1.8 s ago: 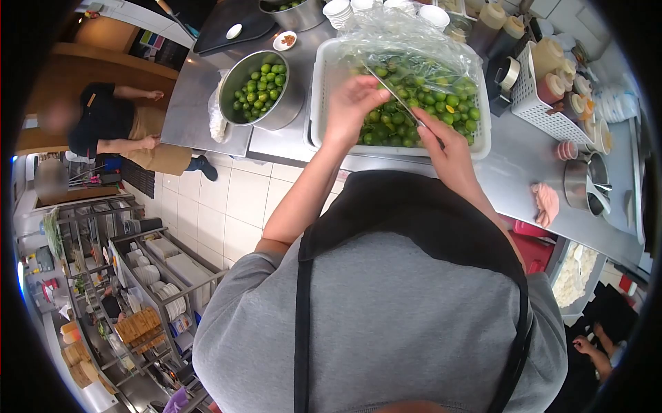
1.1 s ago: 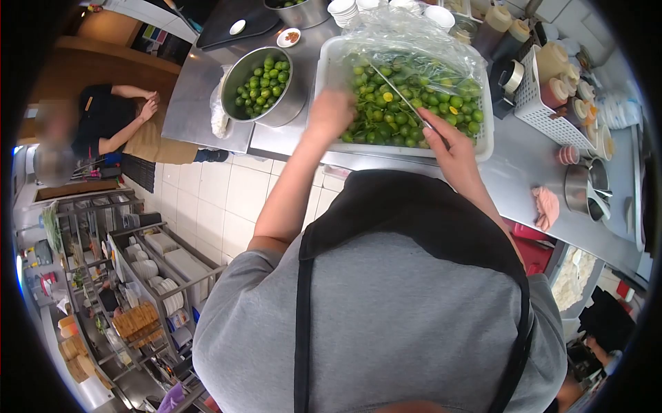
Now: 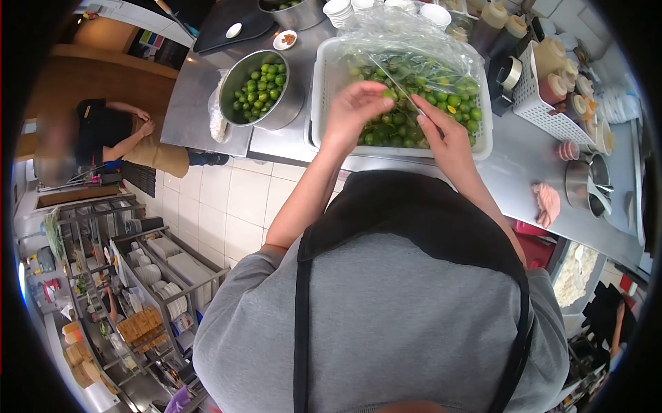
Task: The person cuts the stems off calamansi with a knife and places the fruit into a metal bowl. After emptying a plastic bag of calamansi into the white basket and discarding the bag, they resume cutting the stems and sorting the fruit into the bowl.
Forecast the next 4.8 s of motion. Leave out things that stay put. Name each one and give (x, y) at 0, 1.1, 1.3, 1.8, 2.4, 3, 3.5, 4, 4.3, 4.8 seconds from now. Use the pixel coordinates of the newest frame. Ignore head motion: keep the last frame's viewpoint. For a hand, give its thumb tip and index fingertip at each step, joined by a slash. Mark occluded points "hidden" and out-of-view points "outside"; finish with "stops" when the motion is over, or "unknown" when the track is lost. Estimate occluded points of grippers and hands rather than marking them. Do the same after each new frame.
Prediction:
kitchen knife: (408, 96) (422, 105) (420, 103) (418, 104) (404, 106) (405, 102) (403, 113) (403, 109) (406, 105) (411, 102)
green calamansi: hidden (374, 100) (375, 96) (263, 60) hidden hidden hidden hidden hidden hidden
green calamansi: hidden hidden hidden hidden (364, 77) (388, 95) (362, 79) (302, 64) hidden hidden
left hand: (387, 100)/(384, 87) (378, 103)/(370, 96) (377, 101)/(368, 92) (258, 58)/(246, 53) (361, 78)/(359, 63) (392, 102)/(389, 87) (364, 82)/(358, 69) (306, 67)/(297, 58) (329, 90)/(327, 80) (344, 81)/(343, 70)
right hand: (421, 116)/(416, 95) (436, 126)/(432, 106) (435, 127)/(430, 106) (433, 126)/(428, 106) (421, 125)/(415, 101) (422, 122)/(417, 101) (421, 133)/(415, 111) (419, 129)/(414, 108) (423, 125)/(418, 105) (428, 126)/(423, 105)

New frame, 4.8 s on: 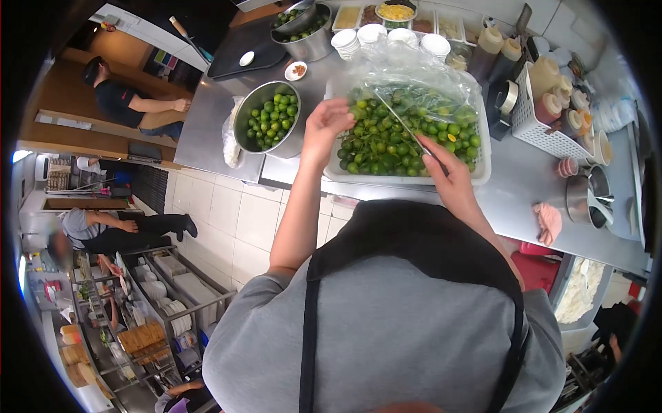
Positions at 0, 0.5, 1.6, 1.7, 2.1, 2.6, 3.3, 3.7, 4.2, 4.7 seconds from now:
kitchen knife: (412, 134) (396, 141) (399, 144) (405, 144) (415, 139) (415, 138) (410, 142) (404, 142) (411, 133) (402, 135)
green calamansi: (352, 109) (365, 117) (351, 112) (288, 101) hidden hidden hidden hidden hidden hidden
green calamansi: hidden hidden hidden hidden hidden (362, 124) (368, 117) (376, 122) (379, 118) (385, 122)
left hand: (351, 115)/(350, 104) (365, 119)/(363, 106) (343, 111)/(342, 102) (294, 102)/(285, 94) (351, 131)/(350, 125) (362, 125)/(364, 114) (366, 121)/(367, 109) (371, 123)/(372, 113) (376, 122)/(375, 108) (384, 124)/(380, 113)
right hand: (427, 156)/(423, 136) (412, 158)/(406, 138) (414, 157)/(409, 139) (420, 159)/(416, 141) (429, 157)/(425, 138) (428, 157)/(424, 139) (424, 160)/(420, 141) (419, 162)/(414, 142) (424, 152)/(419, 134) (417, 153)/(413, 132)

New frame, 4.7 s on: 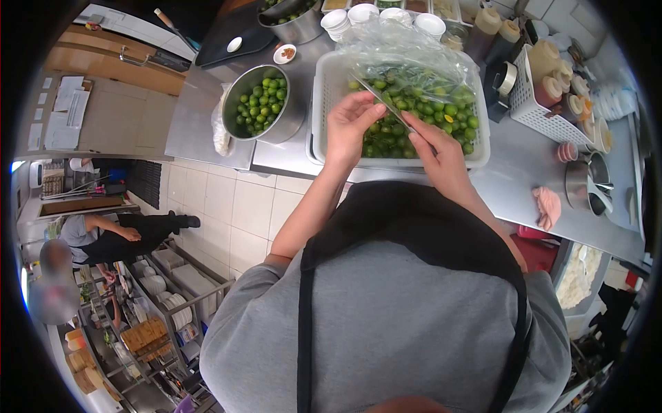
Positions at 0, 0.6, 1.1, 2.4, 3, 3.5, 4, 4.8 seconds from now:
kitchen knife: (397, 116) (407, 122) (419, 121) (402, 123) (399, 121) (428, 116) (416, 111) (415, 109)
green calamansi: (379, 102) (277, 81) hidden hidden hidden hidden hidden hidden
green calamansi: hidden hidden hidden (364, 89) (332, 86) hidden hidden hidden
green calamansi: hidden hidden hidden hidden hidden hidden (359, 92) (375, 101)
left hand: (378, 105)/(373, 93) (282, 83)/(276, 75) (342, 120)/(345, 108) (363, 91)/(359, 80) (324, 81)/(324, 73) (348, 100)/(350, 99) (357, 95)/(358, 82) (374, 105)/(371, 87)
right hand: (414, 134)/(409, 112) (423, 141)/(418, 121) (433, 139)/(429, 121) (418, 142)/(412, 120) (417, 140)/(410, 119) (439, 136)/(436, 118) (431, 134)/(425, 115) (423, 125)/(417, 109)

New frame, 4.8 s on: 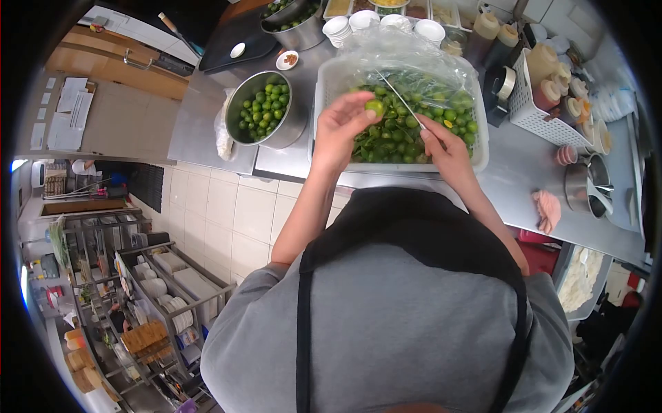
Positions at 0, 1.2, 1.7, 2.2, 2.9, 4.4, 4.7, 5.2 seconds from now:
kitchen knife: (414, 115) (423, 121) (425, 120) (397, 127) (404, 127) (420, 119) (402, 123) (403, 122)
green calamansi: hidden hidden hidden hidden hidden (365, 101) (363, 101) (389, 111)
left hand: (373, 111)/(370, 93) (270, 87)/(258, 79) (359, 97)/(353, 86) (366, 103)/(364, 91) (367, 98)/(360, 84) (357, 99)/(360, 91) (359, 103)/(361, 91) (384, 112)/(382, 101)
right hand: (422, 130)/(416, 115) (435, 139)/(431, 121) (435, 139)/(431, 121) (413, 146)/(407, 125) (420, 145)/(413, 124) (432, 141)/(427, 121) (418, 141)/(412, 121) (418, 140)/(412, 118)

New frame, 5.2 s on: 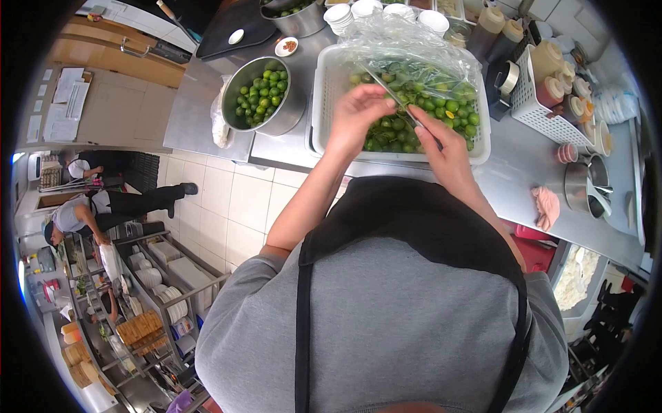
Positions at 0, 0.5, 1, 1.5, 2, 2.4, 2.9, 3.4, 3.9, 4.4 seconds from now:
kitchen knife: (405, 109) (402, 115) (409, 114) (414, 112) (406, 109) (416, 108) (402, 114) (401, 115) (398, 112) (419, 110)
green calamansi: (391, 98) (369, 84) (281, 71) hidden hidden hidden hidden hidden hidden hidden
left hand: (386, 99)/(384, 88) (369, 86)/(368, 76) (289, 71)/(278, 61) (374, 94)/(362, 92) (365, 96)/(366, 79) (357, 85)/(363, 75) (365, 84)/(365, 75) (360, 80)/(359, 71) (366, 90)/(371, 85) (241, 77)/(236, 74)
right hand: (421, 128)/(415, 107) (418, 133)/(413, 112) (424, 133)/(419, 113) (426, 129)/(419, 116) (421, 127)/(415, 109) (427, 128)/(421, 113) (420, 134)/(414, 111) (420, 136)/(414, 115) (415, 128)/(409, 108) (433, 131)/(428, 112)

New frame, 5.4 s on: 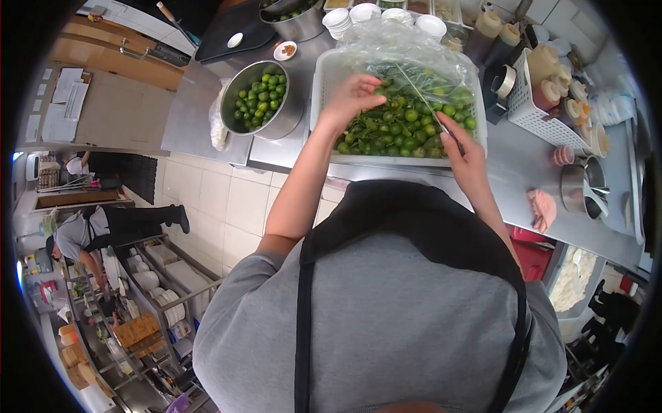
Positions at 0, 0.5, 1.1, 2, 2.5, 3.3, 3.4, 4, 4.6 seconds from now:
kitchen knife: (433, 114) (408, 112) (404, 111) (403, 118) (410, 116) (405, 114) (405, 113) (398, 120) (398, 120)
green calamansi: (380, 91) (368, 89) (390, 102) (328, 77) hidden hidden hidden hidden hidden
green calamansi: hidden hidden hidden hidden (373, 103) (366, 92) (364, 91) (364, 93) (363, 85)
left hand: (379, 94)/(380, 80) (362, 89)/(363, 78) (386, 102)/(385, 91) (325, 77)/(321, 67) (373, 102)/(372, 95) (357, 92)/(363, 78) (356, 90)/(362, 79) stops
right hand: (443, 133)/(440, 114) (423, 132)/(417, 112) (420, 130)/(414, 107) (420, 135)/(413, 114) (425, 136)/(420, 117) unknown

